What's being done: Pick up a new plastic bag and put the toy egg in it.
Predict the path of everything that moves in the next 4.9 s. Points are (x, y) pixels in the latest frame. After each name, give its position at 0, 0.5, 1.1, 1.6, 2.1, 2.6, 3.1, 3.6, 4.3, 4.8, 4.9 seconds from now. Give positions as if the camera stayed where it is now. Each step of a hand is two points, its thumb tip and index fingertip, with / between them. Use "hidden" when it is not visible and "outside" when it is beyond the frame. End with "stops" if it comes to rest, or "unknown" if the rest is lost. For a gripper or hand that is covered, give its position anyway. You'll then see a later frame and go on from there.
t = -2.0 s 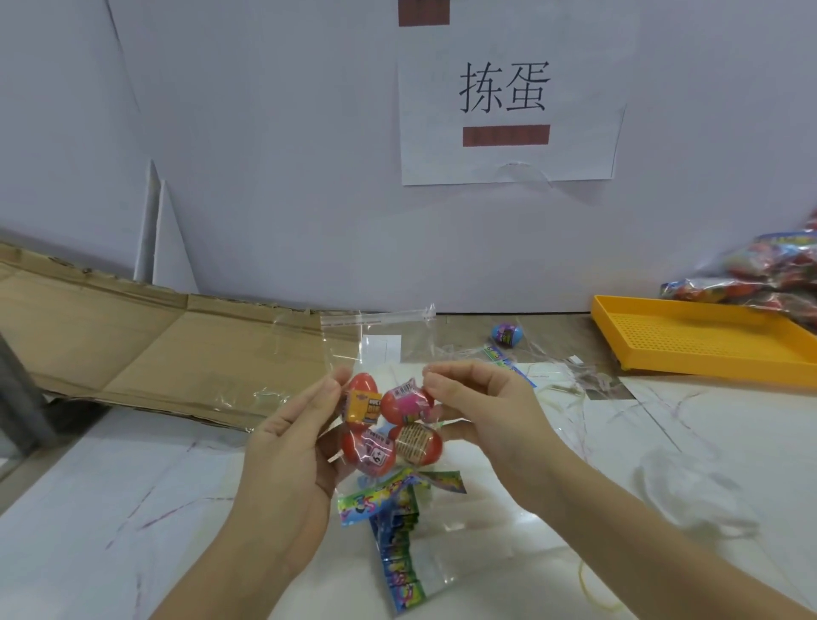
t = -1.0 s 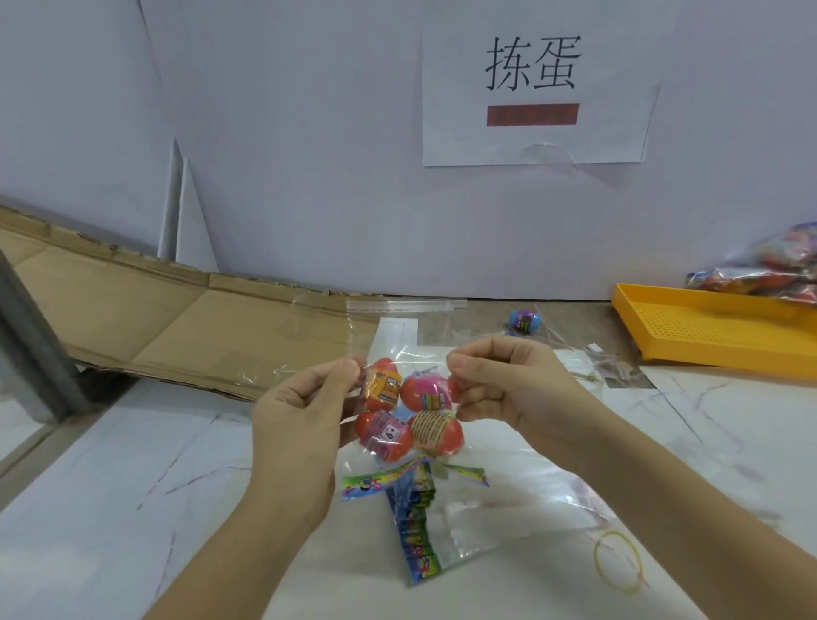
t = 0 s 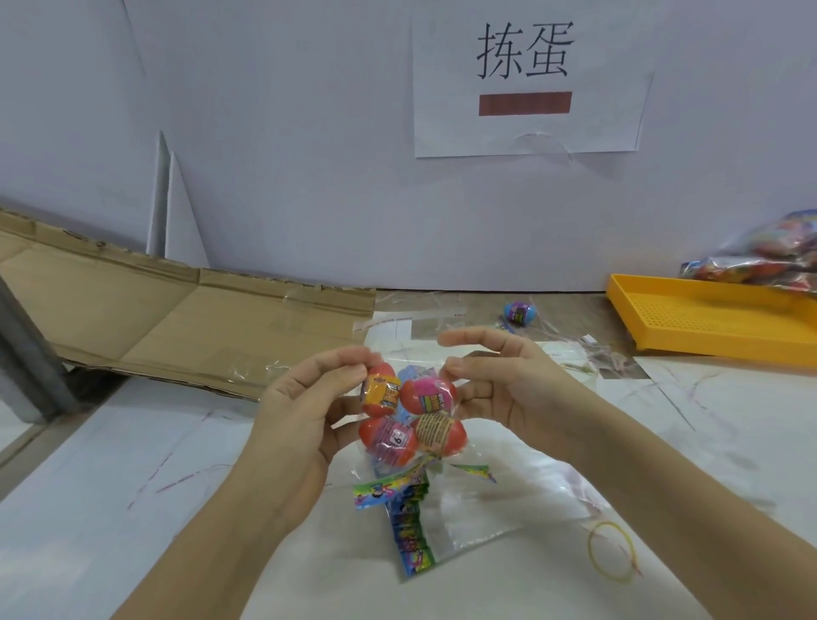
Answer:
clear bag of four red toy eggs: (411, 415) (414, 415) (414, 419) (419, 417) (418, 408) (421, 392) (410, 398) (405, 407) (444, 480) (446, 473) (442, 463)
thin clear adhesive backing strip: hidden hidden hidden hidden hidden hidden hidden hidden (424, 351) (466, 332) (478, 325)
left hand: (365, 378)/(379, 361) (362, 374)/(393, 338) (371, 377)/(387, 372) (362, 391)/(376, 396) (408, 396)/(384, 391) (392, 375)/(381, 318) (361, 368)/(384, 351) (351, 355)/(367, 337) (412, 399)/(433, 333) (393, 390)/(425, 344) (385, 381)/(410, 338)
right hand: (445, 372)/(434, 351) (443, 372)/(451, 359) (448, 368)/(458, 361) (446, 362)/(461, 354) (449, 349)/(443, 319) (435, 365)/(416, 348) (445, 354)/(443, 347) (441, 348)/(456, 315) (442, 338)/(441, 349) (477, 318)/(480, 320) (493, 312)/(495, 317)

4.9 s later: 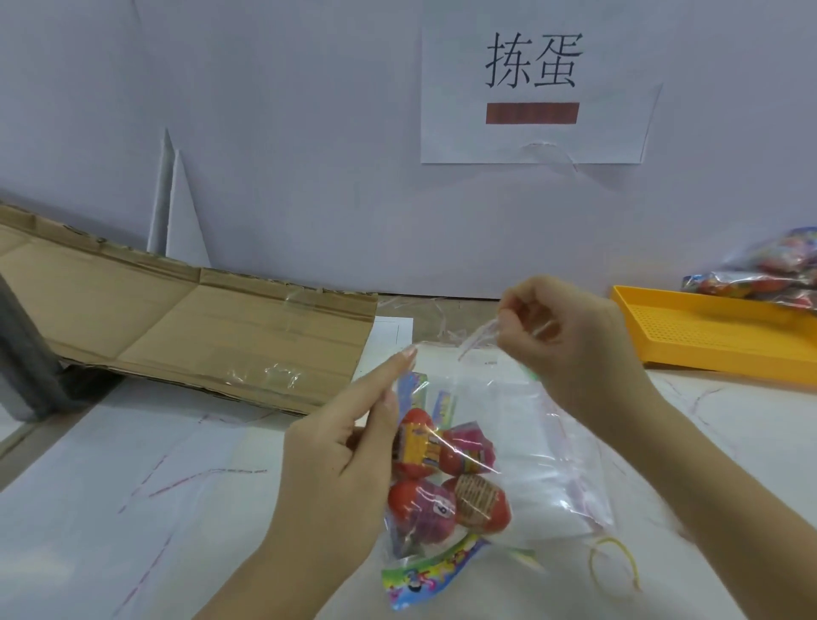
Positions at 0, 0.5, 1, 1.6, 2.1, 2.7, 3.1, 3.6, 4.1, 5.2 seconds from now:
clear bag of four red toy eggs: (444, 476) (408, 444) (402, 435) (426, 427) (452, 461) (460, 463) (474, 467) (473, 472) (473, 469) (479, 441)
thin clear adhesive backing strip: (483, 335) (549, 343) hidden hidden hidden hidden hidden hidden hidden hidden
left hand: (389, 390)/(416, 347) (350, 375)/(372, 340) (341, 369)/(361, 337) (364, 368)/(374, 327) (412, 404)/(431, 391) (407, 403)/(423, 395) (408, 418)/(437, 425) (406, 426)/(416, 449) (452, 468)/(422, 443) (438, 473)/(435, 393)
right hand: (498, 322)/(501, 327) (566, 336)/(565, 350) (595, 348)/(578, 329) (489, 344)/(467, 323) (482, 402)/(473, 398) (508, 419)/(514, 402) (532, 408)/(538, 400) (520, 411)/(532, 404) (523, 410)/(530, 400) (517, 432)/(491, 395)

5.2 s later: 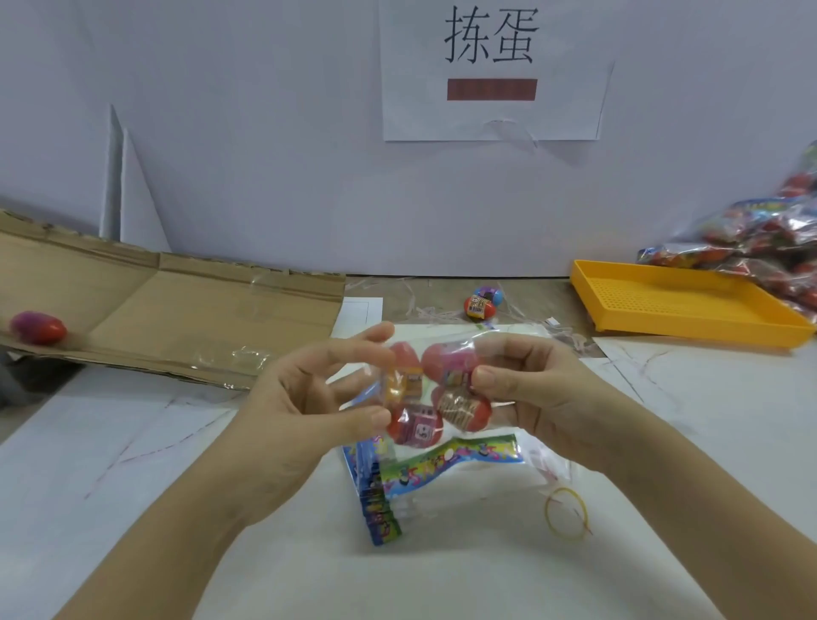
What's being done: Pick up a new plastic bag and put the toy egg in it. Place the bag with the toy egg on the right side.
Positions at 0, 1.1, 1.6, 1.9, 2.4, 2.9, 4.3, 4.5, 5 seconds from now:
clear plastic bag with colorful header: hidden hidden hidden hidden (461, 451) (456, 439) (374, 395) (355, 391) (362, 392)

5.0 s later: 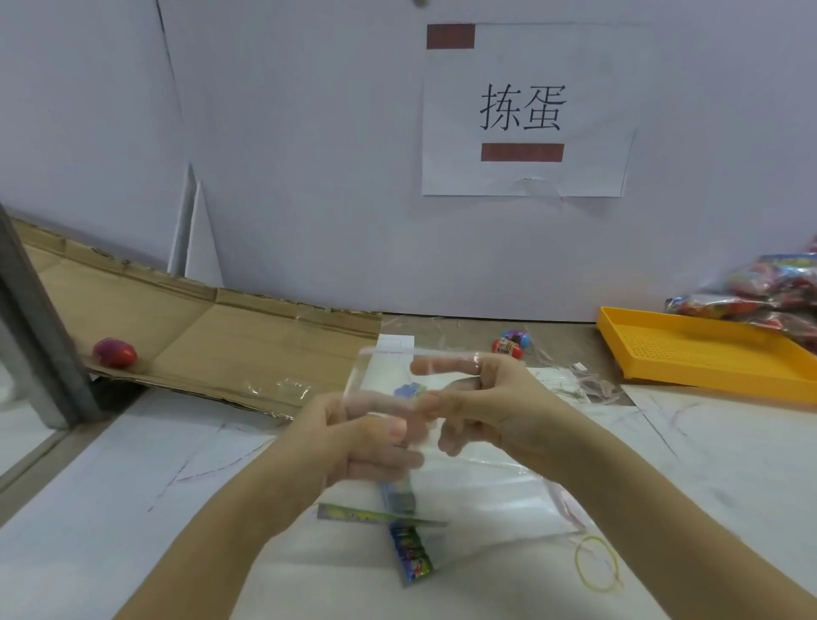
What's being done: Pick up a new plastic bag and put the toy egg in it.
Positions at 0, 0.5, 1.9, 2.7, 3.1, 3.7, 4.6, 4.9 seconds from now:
clear plastic bag with colorful header: (402, 428) (368, 358) (398, 412) (401, 421) (388, 397) (370, 392) (412, 386) (413, 392)
red toy egg with orange label: hidden hidden (434, 327) (404, 381) (389, 399) (372, 420) (384, 419) (391, 425)
red toy egg with yellow printed label: (507, 349) (507, 349) (507, 349) (507, 349) (507, 349) (500, 351) (447, 324) (440, 315)
left hand: (414, 437)/(427, 418) (375, 377)/(371, 383) (405, 408)/(390, 369) (402, 395)/(406, 359) (343, 359)/(370, 332) (388, 397)/(394, 389) (426, 436)/(403, 361) (434, 444)/(411, 358)
right hand: (419, 408)/(409, 373) (361, 405)/(381, 351) (444, 309)/(436, 294) (409, 342)/(409, 350) (367, 394)/(410, 297) (494, 332)/(493, 305) (425, 333)/(418, 285) (429, 316)/(426, 291)

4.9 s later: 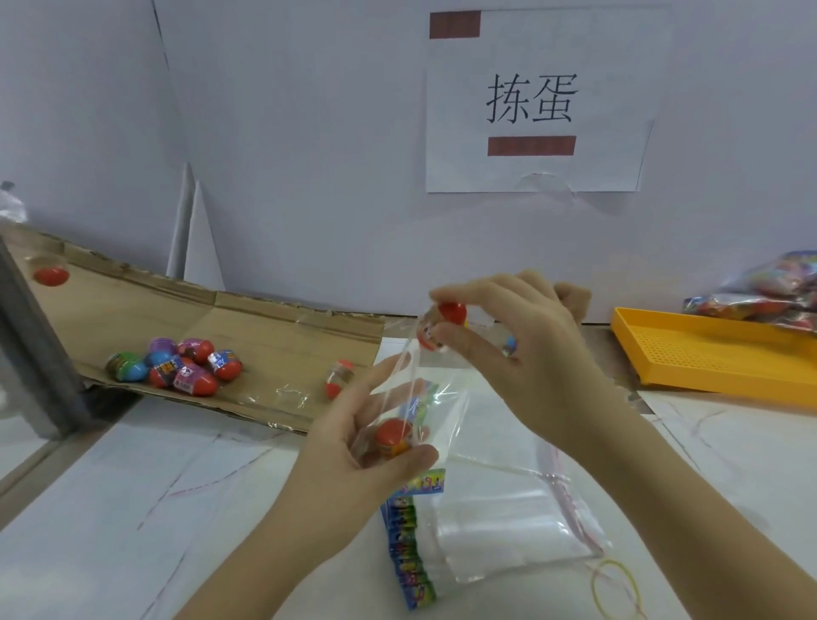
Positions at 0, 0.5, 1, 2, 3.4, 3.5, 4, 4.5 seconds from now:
clear plastic bag with colorful header: (415, 403) (429, 405) (418, 405) (368, 405) (410, 431) (414, 432) (403, 432) (395, 411)
red toy egg with orange label: (392, 437) (395, 439) (391, 438) (362, 446) (390, 469) (390, 470) (381, 466) (382, 451)
red toy egg with yellow printed label: (442, 322) (462, 302) (435, 372) (387, 404) (430, 453) (431, 454) (423, 459) (419, 430)
blue toy egg with purple label: (508, 343) (508, 343) (508, 343) (508, 343) (418, 370) (425, 388) (420, 397) (394, 387)
left hand: (437, 461)/(412, 367) (437, 473)/(408, 357) (445, 461)/(406, 344) (376, 398)/(387, 384) (408, 412)/(436, 391) (405, 411)/(431, 378) (389, 398)/(411, 364) (402, 403)/(408, 369)
right hand: (430, 323)/(427, 295) (452, 300)/(467, 264) (433, 359)/(425, 338) (520, 350)/(528, 313) (401, 355)/(394, 351) (405, 359)/(399, 363) (392, 323)/(382, 374) (387, 358)/(398, 362)

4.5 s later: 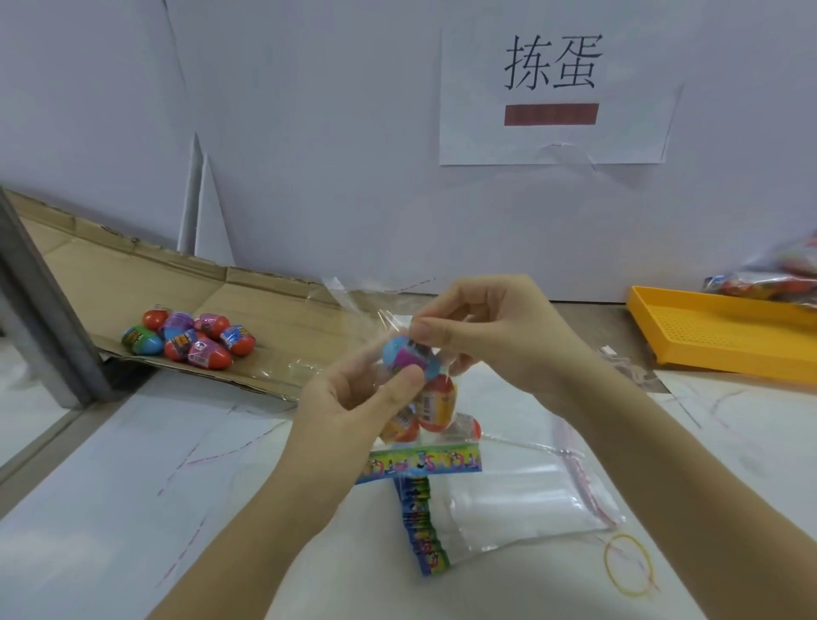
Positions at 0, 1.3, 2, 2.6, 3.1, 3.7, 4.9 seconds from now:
clear plastic bag with colorful header: (411, 384) (410, 386) (413, 399) (395, 399) (414, 393) (410, 401) (429, 428)
red toy egg with orange label: (398, 423) (383, 427) (404, 448) (391, 441) (401, 436) (390, 446) (407, 476)
red toy egg with yellow printed label: (435, 403) (426, 432) (442, 425) (429, 414) (448, 416) (438, 433) (442, 469)
blue toy egg with purple label: (411, 359) (408, 383) (406, 391) (405, 399) (423, 380) (420, 396) (439, 424)
red toy egg with gray label: (466, 428) (429, 307) (390, 372) (364, 385) (384, 382) (384, 390) (375, 417)
left hand: (418, 375)/(423, 343) (437, 407)/(407, 331) (433, 387)/(435, 379) (405, 366)/(410, 330) (376, 348)/(416, 342) (379, 352)/(378, 299) (430, 379)/(433, 321)
right hand: (403, 331)/(414, 335) (421, 317)/(413, 284) (393, 331)/(374, 344) (367, 354)/(359, 281) (426, 338)/(426, 333) (442, 332)/(443, 309) (467, 303)/(469, 308)

